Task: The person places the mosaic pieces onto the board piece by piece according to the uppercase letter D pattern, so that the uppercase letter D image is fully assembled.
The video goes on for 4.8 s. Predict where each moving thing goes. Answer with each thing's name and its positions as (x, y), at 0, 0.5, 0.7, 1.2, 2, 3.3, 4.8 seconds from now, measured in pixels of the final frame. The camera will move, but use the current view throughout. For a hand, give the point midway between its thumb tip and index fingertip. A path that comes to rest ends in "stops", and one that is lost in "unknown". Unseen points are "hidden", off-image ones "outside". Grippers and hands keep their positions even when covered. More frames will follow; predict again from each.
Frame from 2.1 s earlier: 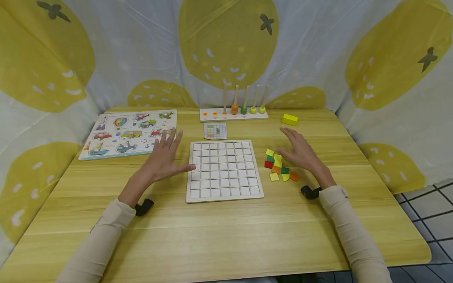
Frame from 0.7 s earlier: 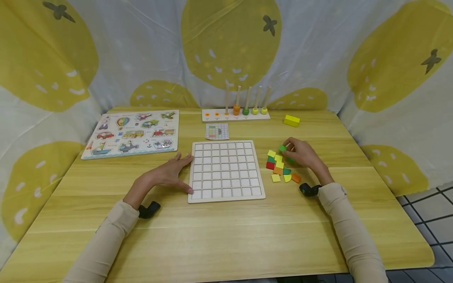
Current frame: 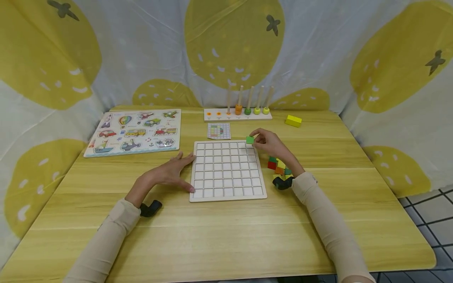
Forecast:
light green square tile: (250, 140) (222, 144) (216, 146) (209, 150) stops
right hand: (247, 141) (219, 144) (213, 147) (206, 151) (205, 152) (285, 149) (293, 158)

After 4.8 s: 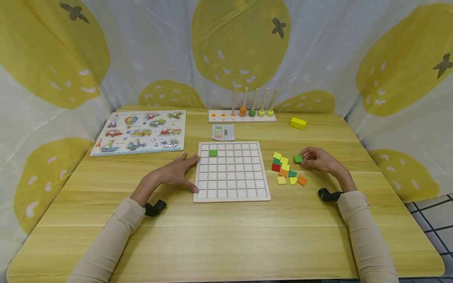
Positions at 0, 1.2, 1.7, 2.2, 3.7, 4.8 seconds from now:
light green square tile: (298, 159) (271, 147) (255, 145) (241, 144) (221, 152) (221, 153)
right hand: (297, 160) (270, 147) (254, 146) (239, 146) (219, 153) (222, 152)

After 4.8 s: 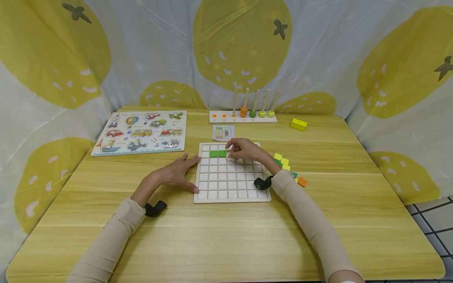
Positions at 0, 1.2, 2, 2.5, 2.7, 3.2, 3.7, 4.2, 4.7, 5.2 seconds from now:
yellow square tile: (278, 156) (278, 156) (277, 156) (278, 155) (278, 155) (277, 151) (268, 146) (254, 145) (237, 148) (232, 153)
right hand: (222, 153) (272, 148) (275, 158) (275, 156) (275, 157) (273, 153) (266, 146) (251, 145) (235, 149) (228, 153)

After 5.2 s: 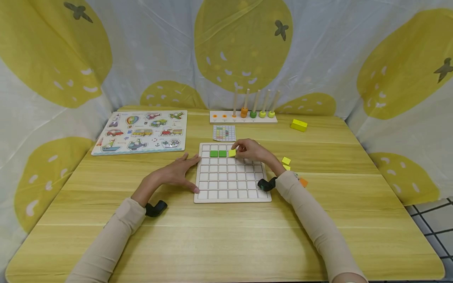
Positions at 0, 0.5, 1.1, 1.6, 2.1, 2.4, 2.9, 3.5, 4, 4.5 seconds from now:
dark green quarter-circle tile: (277, 163) (277, 163) (277, 163) (277, 163) (277, 163) (277, 163) (274, 162) (273, 161) (266, 156) (251, 155)
right hand: (228, 153) (227, 154) (228, 153) (248, 149) (269, 155) (273, 161) (271, 163) (270, 159) (261, 154) (247, 154)

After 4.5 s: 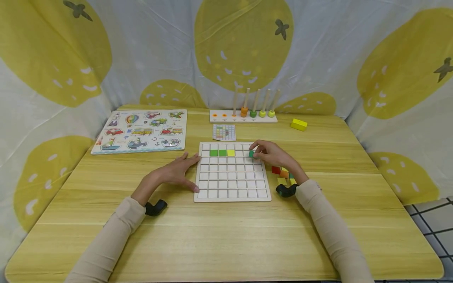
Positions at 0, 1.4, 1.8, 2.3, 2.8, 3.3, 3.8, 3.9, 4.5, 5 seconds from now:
dark green quarter-circle tile: (251, 154) (239, 158) stops
right hand: (247, 153) (234, 157) (233, 157) (233, 157) (237, 156) (259, 155) (272, 165) (272, 167) stops

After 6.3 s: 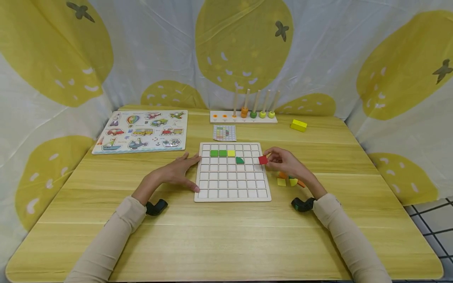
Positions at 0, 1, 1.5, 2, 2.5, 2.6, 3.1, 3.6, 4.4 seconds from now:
red square tile: (263, 160) (243, 165) (241, 166) stops
right hand: (261, 161) (241, 165) (239, 167) (238, 168) (238, 168) (238, 168) (240, 167) (264, 157) (292, 174)

